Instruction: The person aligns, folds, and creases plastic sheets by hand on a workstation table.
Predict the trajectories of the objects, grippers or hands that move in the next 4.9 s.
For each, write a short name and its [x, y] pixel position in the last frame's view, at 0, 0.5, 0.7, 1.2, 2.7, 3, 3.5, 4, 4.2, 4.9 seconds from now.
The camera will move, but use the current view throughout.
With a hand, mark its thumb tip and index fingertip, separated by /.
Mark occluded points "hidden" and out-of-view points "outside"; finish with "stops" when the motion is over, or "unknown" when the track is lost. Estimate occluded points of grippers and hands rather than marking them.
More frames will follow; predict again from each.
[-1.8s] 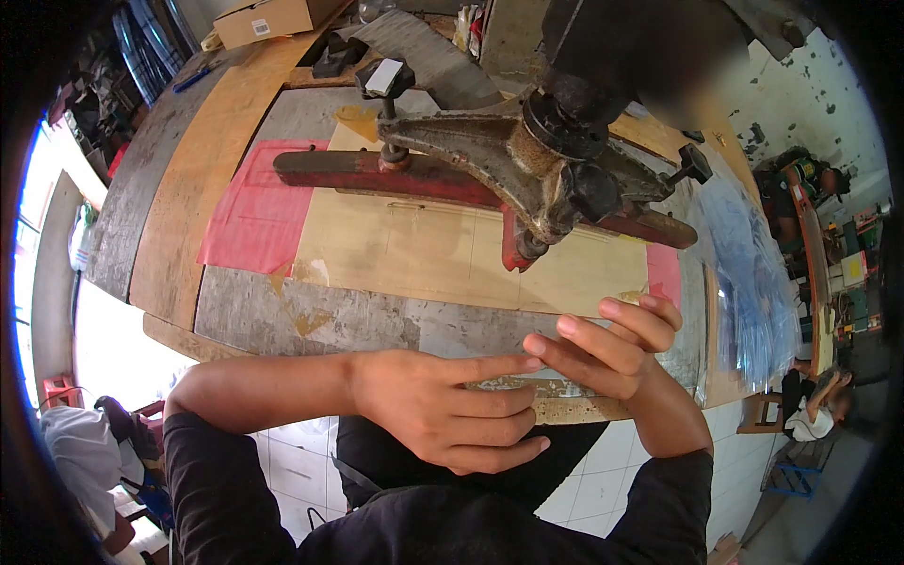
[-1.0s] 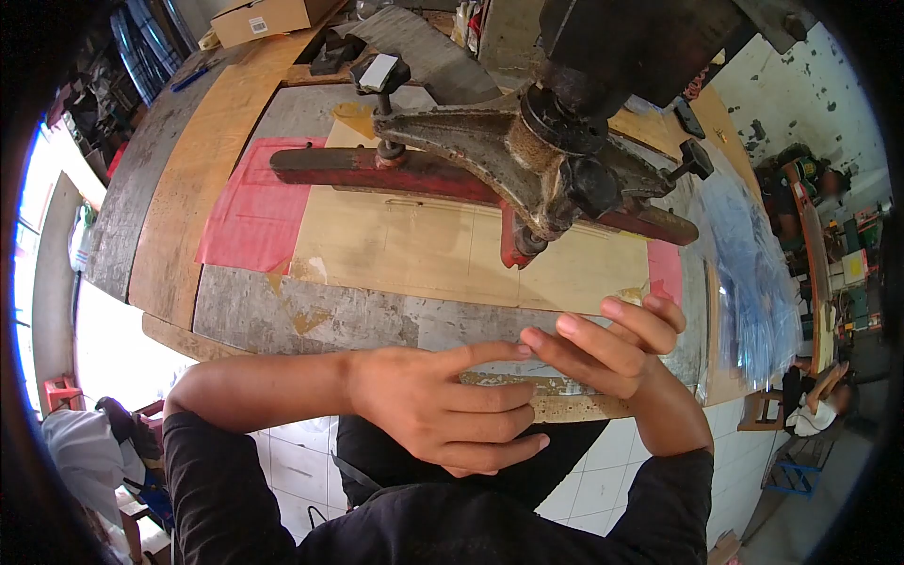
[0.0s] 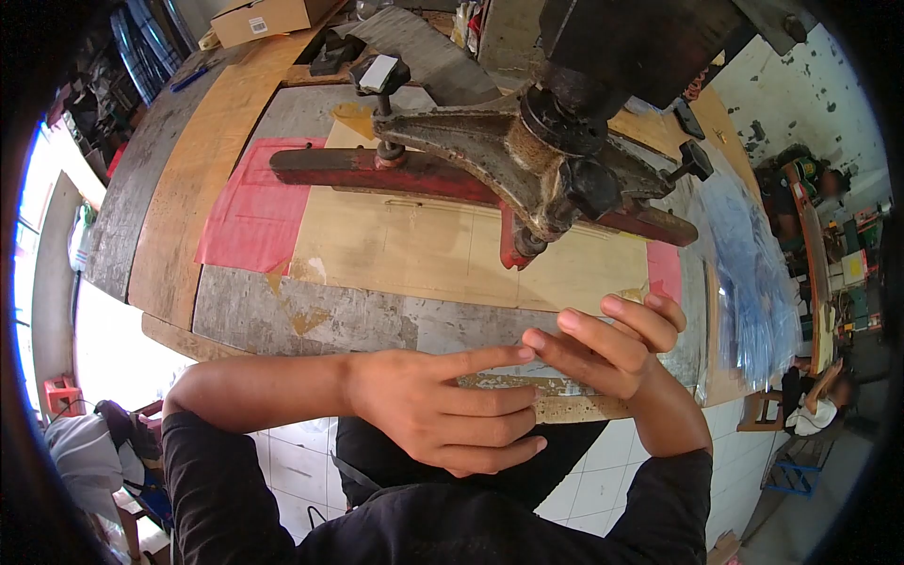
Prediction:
right hand: [527, 344]/[524, 341] [528, 340]/[524, 346] [528, 339]/[524, 345] [531, 338]/[525, 345] [531, 345]/[518, 343] [527, 349]/[512, 338] [521, 371]/[499, 355] [509, 378]/[496, 364] [510, 377]/[495, 364] [520, 374]/[498, 356]

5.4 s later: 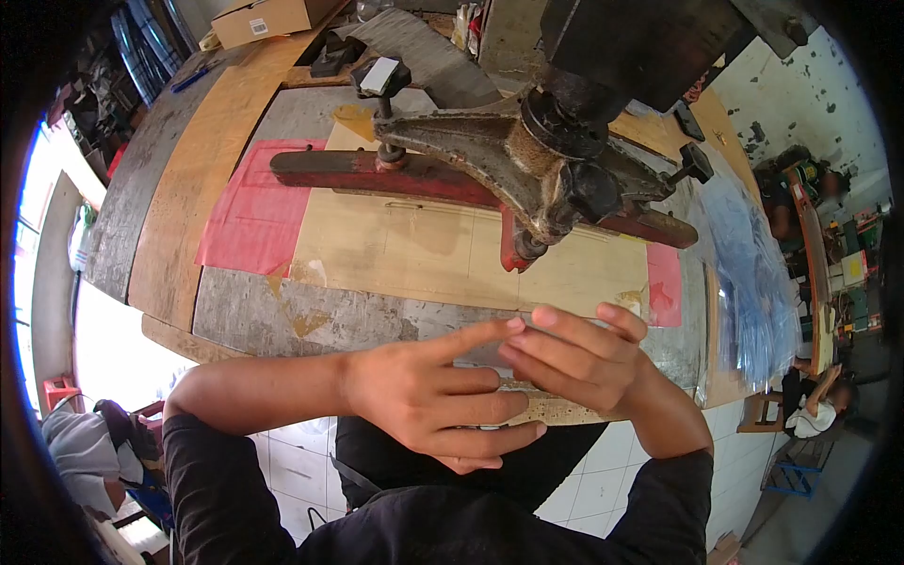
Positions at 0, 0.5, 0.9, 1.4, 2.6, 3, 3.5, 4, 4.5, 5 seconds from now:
right hand: [526, 363]/[507, 352] [530, 353]/[518, 351] [527, 351]/[525, 350] [529, 356]/[530, 354] [525, 350]/[524, 348] [522, 350]/[522, 345] stops

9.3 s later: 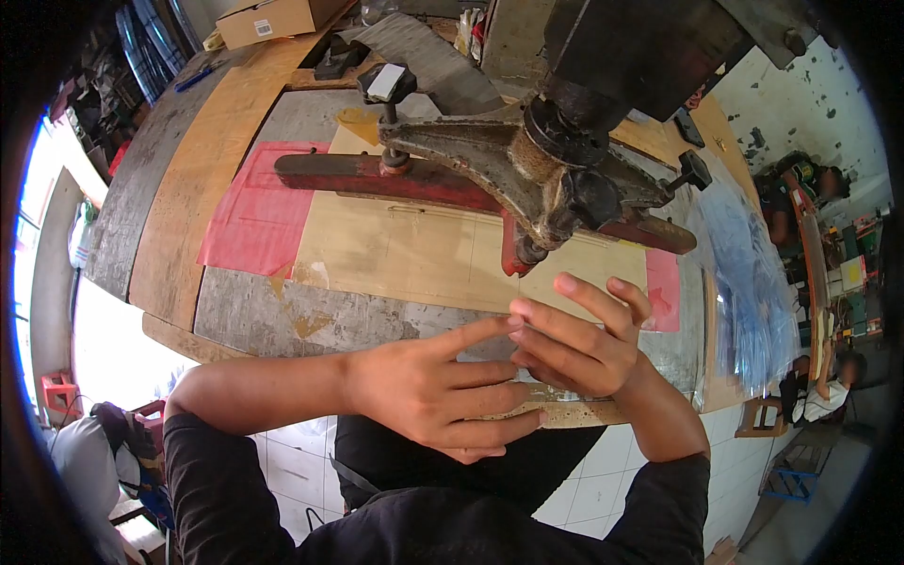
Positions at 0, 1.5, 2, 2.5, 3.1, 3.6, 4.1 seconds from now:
left hand: [501, 442]/[532, 412] [497, 446]/[530, 421] [499, 453]/[531, 424] [500, 452]/[530, 422] [500, 453]/[533, 422] [496, 427]/[528, 406] [489, 336]/[495, 325]
right hand: [516, 356]/[516, 333] [520, 342]/[514, 325] [522, 338]/[516, 326] [523, 336]/[517, 327] [520, 332]/[515, 328] [538, 333]/[538, 323] [523, 343]/[529, 328]

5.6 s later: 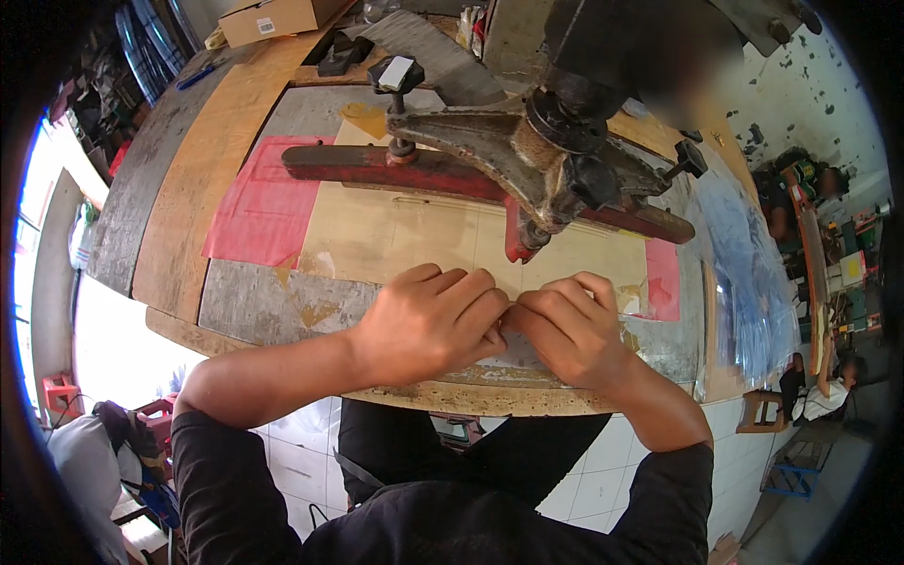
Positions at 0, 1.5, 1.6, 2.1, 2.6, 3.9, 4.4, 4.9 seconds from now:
left hand: [487, 325]/[486, 310] [496, 315]/[507, 302] [494, 313]/[505, 304] [487, 313]/[497, 304] [480, 319]/[488, 303] [498, 313]/[513, 294] [492, 317]/[528, 290] [496, 327]/[530, 307]
right hand: [523, 334]/[514, 313] [536, 324]/[535, 310] [535, 323]/[534, 309] [529, 328]/[530, 303] [522, 324]/[518, 295] [540, 324]/[539, 295] [546, 321]/[540, 293] [549, 328]/[541, 293]

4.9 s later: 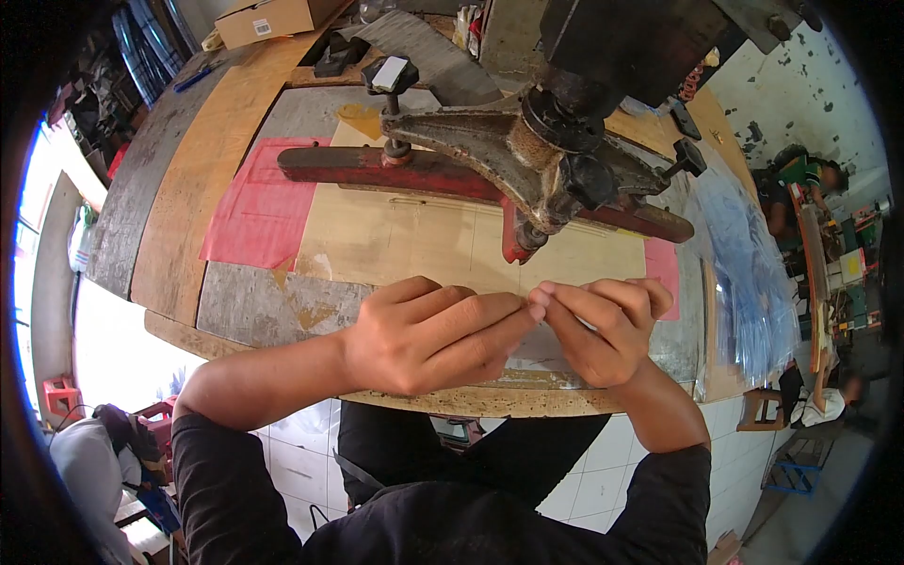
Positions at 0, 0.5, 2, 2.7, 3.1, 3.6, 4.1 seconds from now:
left hand: [493, 329]/[527, 309] [496, 317]/[510, 306] [483, 328]/[480, 305] [482, 318]/[486, 307] [486, 328]/[513, 312] [497, 347]/[534, 340] [499, 345]/[532, 338]
right hand: [547, 329]/[539, 294] [531, 337]/[529, 314] [517, 328]/[513, 298] [533, 330]/[525, 304] [539, 338]/[529, 309] [536, 340]/[533, 312] [536, 345]/[534, 313]

